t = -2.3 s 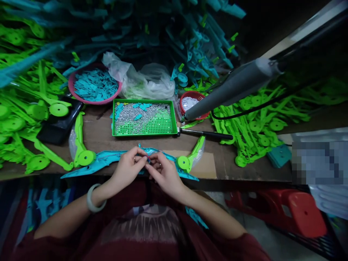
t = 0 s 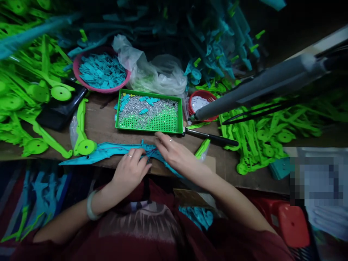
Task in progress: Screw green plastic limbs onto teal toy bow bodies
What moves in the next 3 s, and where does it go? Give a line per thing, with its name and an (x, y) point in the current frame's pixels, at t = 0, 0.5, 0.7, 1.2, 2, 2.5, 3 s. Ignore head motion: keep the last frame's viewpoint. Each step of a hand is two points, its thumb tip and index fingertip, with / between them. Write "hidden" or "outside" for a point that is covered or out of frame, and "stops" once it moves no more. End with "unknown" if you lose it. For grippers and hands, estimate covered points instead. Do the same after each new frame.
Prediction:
left hand: (149, 163)/(147, 160) (148, 166)/(147, 165) (148, 167)/(147, 165) (148, 165)/(148, 165) (152, 165)/(152, 161) (153, 164)/(152, 164) (152, 163)/(159, 155)
right hand: (164, 149)/(153, 145) (156, 147)/(154, 150) (151, 148)/(152, 152) (150, 147)/(152, 151) (170, 157)/(169, 155) (165, 153)/(164, 155) (171, 167)/(166, 160)

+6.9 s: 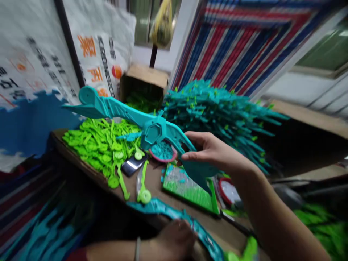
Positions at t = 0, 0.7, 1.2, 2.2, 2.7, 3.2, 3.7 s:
teal bow body half, outer cover: (155, 132) (187, 220) (203, 213) (186, 221) (187, 223) (191, 223) (196, 226)
right hand: (183, 157)/(180, 148) (212, 243)/(196, 210) (212, 224)/(205, 205) (198, 230)/(192, 214) (198, 232)/(193, 217) (220, 257)/(224, 256) (246, 208)/(246, 193)

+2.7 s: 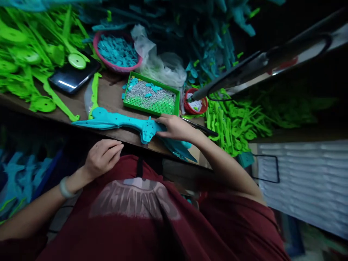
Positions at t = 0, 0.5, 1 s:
teal bow body half, outer cover: (148, 129) (150, 128) (156, 129)
grey electric screwdriver: (231, 77) (231, 77) (238, 80)
left hand: (118, 151)/(124, 148) (147, 144)/(153, 132) (152, 139)/(160, 132)
right hand: (156, 133)/(154, 124) (171, 142)/(174, 141) (204, 102)/(208, 90)

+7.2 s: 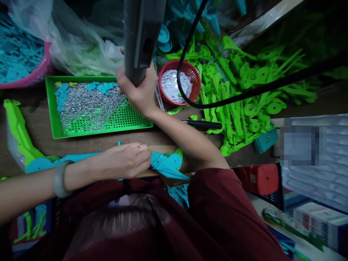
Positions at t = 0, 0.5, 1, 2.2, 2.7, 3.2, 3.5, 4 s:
teal bow body half, outer cover: (117, 157) (119, 156) (116, 159) (116, 159) (115, 168) (102, 168) (94, 169) (91, 171)
grey electric screwdriver: (141, 36) hidden hidden (115, 218) (248, 131) (199, 106) stops
green bow limb with clear blade: (179, 154) (179, 154) (179, 154) (179, 154) (179, 154) (179, 166) (173, 160) (173, 164)
green bow limb with clear blade: (19, 134) (19, 134) (19, 134) (19, 134) (19, 134) (12, 126) (12, 121) (12, 119)
left hand: (144, 161)/(143, 161) (143, 162)/(146, 159) (137, 158)/(140, 149) (138, 159)/(142, 152) (140, 209)/(145, 209) (157, 183)/(159, 181) (144, 185)/(150, 183) (148, 194)/(151, 188)

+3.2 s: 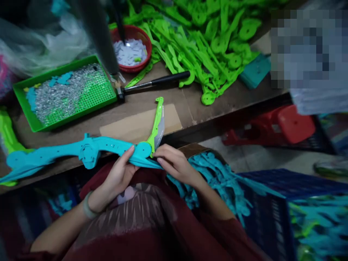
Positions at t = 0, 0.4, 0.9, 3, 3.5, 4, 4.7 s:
teal bow body half, outer cover: (89, 151) (78, 150) (77, 154) (85, 156) (82, 157) (78, 157) (90, 146)
green bow limb with clear blade: (157, 127) (147, 122) (150, 127) (157, 127) (150, 125) (157, 138) (148, 118)
green bow limb with clear blade: (7, 134) (7, 130) (8, 129) (11, 129) (6, 130) outside outside
left hand: (135, 146)/(141, 146) (120, 148)/(133, 150) (125, 154)/(137, 156) unknown
right hand: (157, 161)/(150, 158) (156, 165)/(155, 162) (159, 181)/(143, 169) (142, 165)/(140, 164) (155, 152)/(143, 139) (145, 161)/(151, 143) (117, 140)/(115, 134)

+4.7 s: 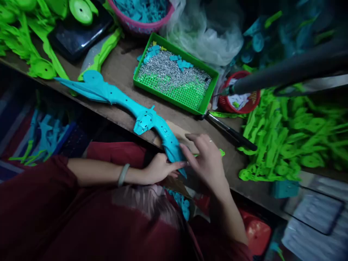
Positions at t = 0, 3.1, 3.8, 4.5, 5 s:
teal bow body half, outer cover: (145, 120) (142, 113) (139, 115) (141, 117) (141, 117)
grey electric screwdriver: (288, 71) hidden (309, 60) (290, 97) (297, 67)
green bow limb with clear blade: (217, 153) (215, 141) (201, 131) (210, 129) (211, 128)
green bow limb with clear blade: (102, 53) hidden (121, 41) stops
left hand: (189, 166)/(184, 165) (205, 164)/(200, 167) (182, 143)/(193, 137) (179, 146)/(188, 144) (180, 145)/(184, 147)

